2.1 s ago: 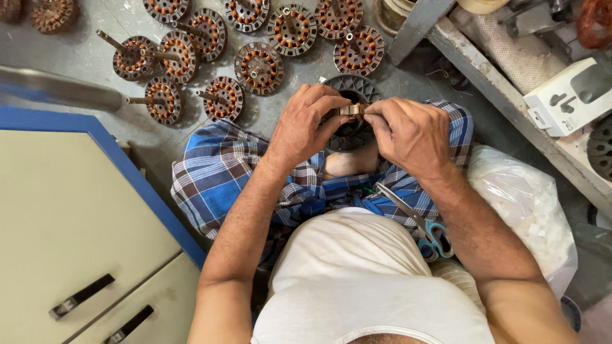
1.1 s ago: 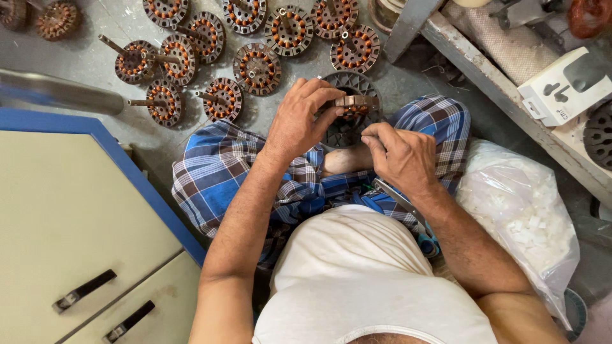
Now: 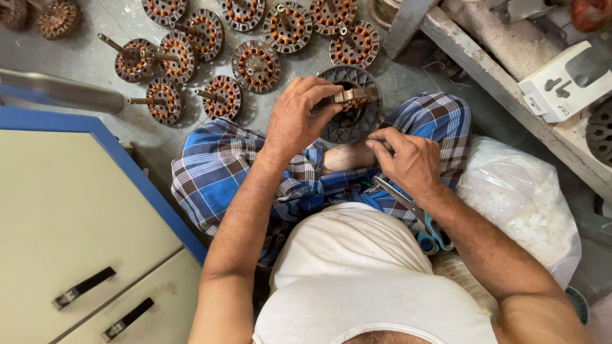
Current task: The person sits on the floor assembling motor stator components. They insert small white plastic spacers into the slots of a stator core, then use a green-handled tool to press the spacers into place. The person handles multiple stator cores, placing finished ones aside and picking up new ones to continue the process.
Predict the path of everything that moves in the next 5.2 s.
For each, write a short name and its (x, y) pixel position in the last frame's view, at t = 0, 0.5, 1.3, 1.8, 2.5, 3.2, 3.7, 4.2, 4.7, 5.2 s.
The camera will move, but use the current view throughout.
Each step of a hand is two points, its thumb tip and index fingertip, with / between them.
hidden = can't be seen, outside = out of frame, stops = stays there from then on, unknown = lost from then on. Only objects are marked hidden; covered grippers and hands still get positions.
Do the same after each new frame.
left hand: (339, 108)/(337, 88) (332, 122)/(316, 93) (353, 138)/(355, 134) (348, 151)/(348, 143) (375, 154)/(375, 133) (336, 132)/(346, 120) (341, 117)/(343, 113) (342, 118)/(348, 111) (338, 122)/(347, 110) (339, 118)/(337, 112)
right hand: (368, 144)/(374, 138) (381, 155)/(388, 147) (418, 150)/(420, 139) (385, 135)/(374, 122) (395, 147)/(390, 139) (389, 147)/(390, 130) (386, 158)/(386, 136) (373, 150)/(385, 123) (352, 123)/(358, 117) (354, 120)/(358, 118)

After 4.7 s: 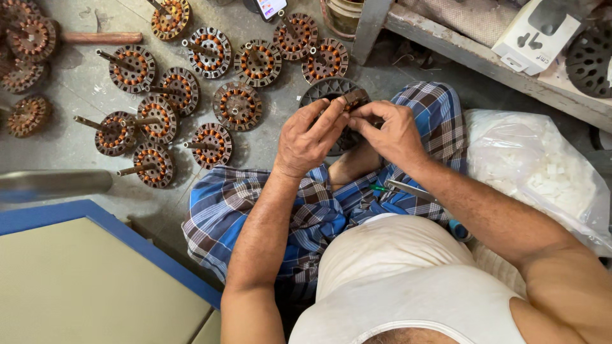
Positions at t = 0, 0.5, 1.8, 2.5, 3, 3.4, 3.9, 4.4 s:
left hand: (339, 124)/(345, 110) (338, 120)/(336, 114) (341, 120)/(342, 112) (343, 119)/(341, 99) stops
right hand: (352, 121)/(355, 114) (352, 119)/(354, 116) (353, 119)/(355, 119) (354, 124)/(361, 116) (358, 129)/(368, 123) (350, 121)/(350, 124) (350, 122)/(354, 125) (354, 122)/(359, 115)

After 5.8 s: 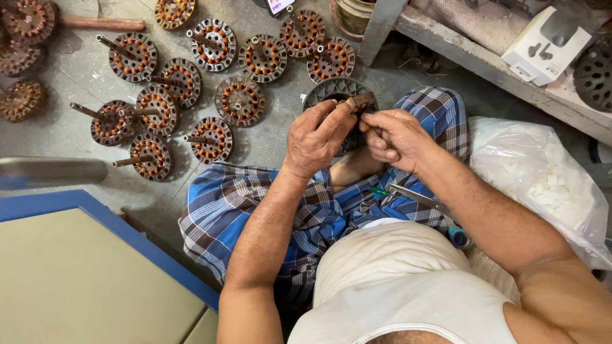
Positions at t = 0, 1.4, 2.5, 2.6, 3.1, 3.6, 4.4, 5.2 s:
left hand: (352, 123)/(349, 103) (353, 126)/(350, 108) (351, 125)/(350, 110) (350, 125)/(350, 112) (351, 123)/(347, 105) (350, 124)/(348, 105) (348, 123)/(347, 118) (344, 120)/(340, 121)
right hand: (364, 120)/(362, 132) (366, 129)/(372, 122) (365, 122)/(367, 125) (364, 130)/(370, 121) (366, 120)/(366, 144) (359, 119)/(360, 126) (379, 115)/(380, 109) (348, 90)/(353, 84)

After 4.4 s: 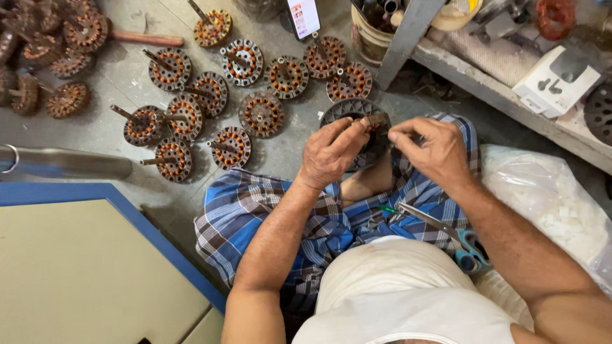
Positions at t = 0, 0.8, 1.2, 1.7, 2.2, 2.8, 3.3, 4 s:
left hand: (362, 142)/(362, 137) (358, 139)/(355, 139) (359, 139)/(358, 135) (363, 134)/(358, 120) (366, 136)/(361, 114) (348, 128)/(347, 119) (348, 131)/(345, 119) (333, 134)/(326, 126)
right hand: (392, 136)/(394, 131) (364, 111)/(369, 105) (350, 105)/(352, 96) (354, 85)/(355, 78) (374, 121)/(361, 118) (378, 111)/(374, 104) (391, 142)/(388, 135) (389, 158)/(384, 152)

